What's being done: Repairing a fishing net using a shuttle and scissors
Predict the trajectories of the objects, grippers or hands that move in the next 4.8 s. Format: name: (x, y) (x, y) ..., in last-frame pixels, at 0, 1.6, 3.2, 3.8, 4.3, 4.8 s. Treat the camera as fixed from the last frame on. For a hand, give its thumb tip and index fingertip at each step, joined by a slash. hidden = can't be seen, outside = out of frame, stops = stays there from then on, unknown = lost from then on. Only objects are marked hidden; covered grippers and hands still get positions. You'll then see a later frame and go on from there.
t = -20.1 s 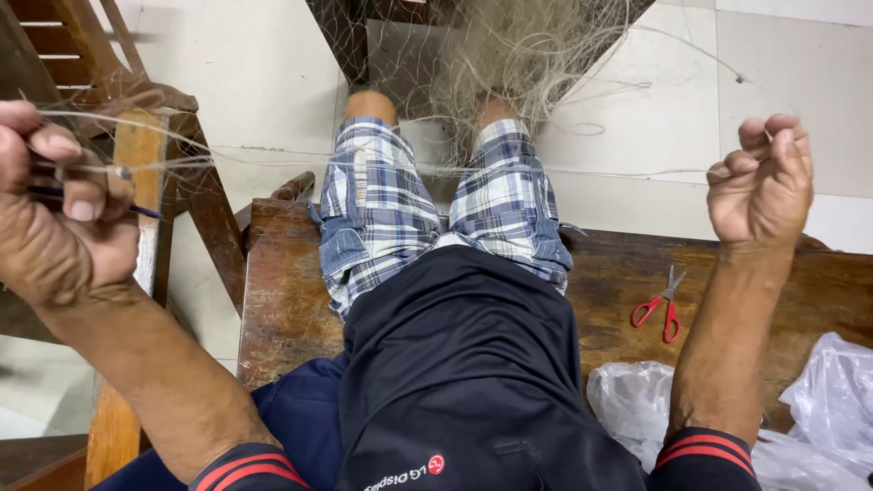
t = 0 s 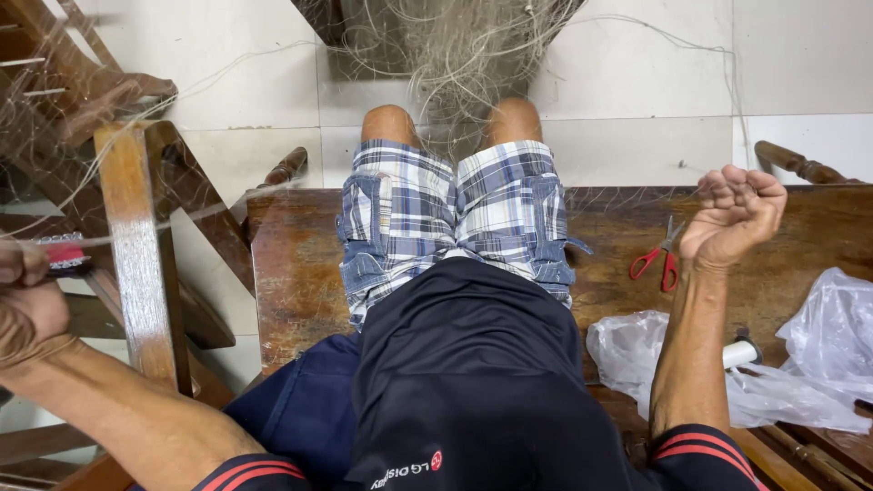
translucent fishing net: (457, 61) (461, 50) (489, 34) (477, 33) (468, 32) (454, 34)
blue netting shuttle: hidden hidden (405, 123) (265, 100) (121, 76) (168, 116)
left hand: outside (11, 236)/(71, 224) (337, 78)/(379, 67) unknown
right hand: (749, 194)/(757, 177) (706, 194)/(705, 180) unknown

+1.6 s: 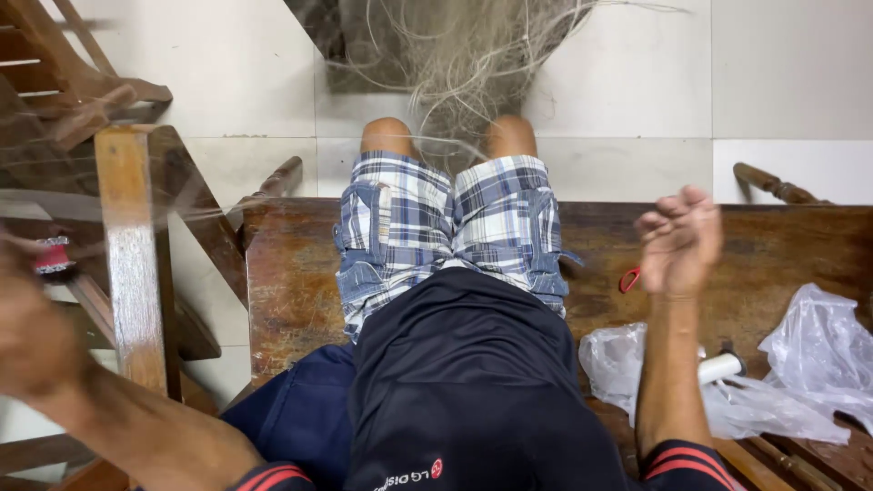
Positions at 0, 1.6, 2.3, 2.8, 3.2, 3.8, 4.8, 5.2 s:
translucent fishing net: (457, 65) (483, 52) (472, 50) (463, 49) (451, 50) (445, 71) (444, 99) (443, 96)
blue netting shuttle: hidden (401, 133) (263, 107) (121, 79) (167, 120) (243, 208) (221, 261) (226, 270)
left hand: (2, 234)/(63, 224) (336, 89)/(377, 79) unknown

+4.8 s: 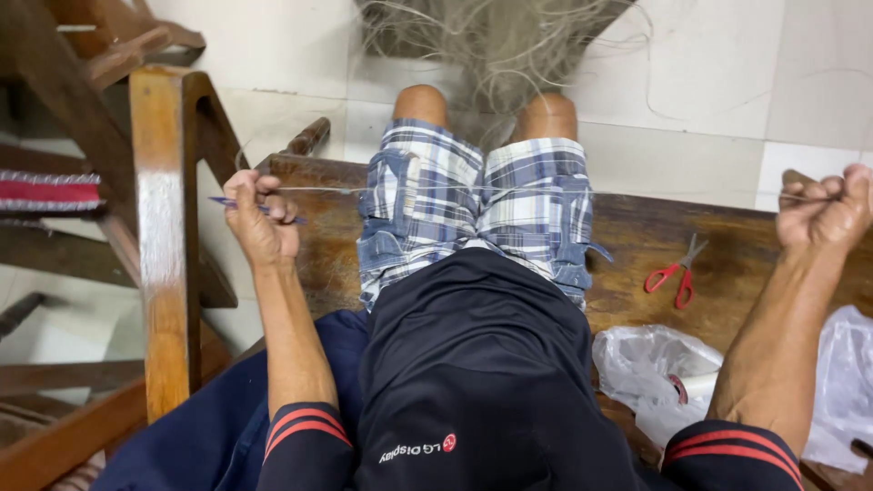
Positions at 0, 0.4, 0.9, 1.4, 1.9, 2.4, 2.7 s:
translucent fishing net: (498, 57) (498, 54) (503, 53) (508, 52) (498, 52) (504, 47) (503, 40)
blue netting shuttle: (256, 209) (260, 218) (250, 217) (206, 235) (157, 263) (148, 278) (141, 282)
left hand: (246, 175)/(251, 179) (253, 183)/(255, 189) (237, 183)/(242, 190) (187, 199)/(196, 207) (122, 233)/(137, 228) (113, 247)/(128, 239) (107, 251)/(122, 242)
right hand: (862, 154)/(857, 170) (870, 146)/(867, 148) (820, 170)/(828, 170) (713, 144)/(719, 150) (653, 141)/(664, 139) (505, 220)/(491, 214) (468, 127)/(463, 125)

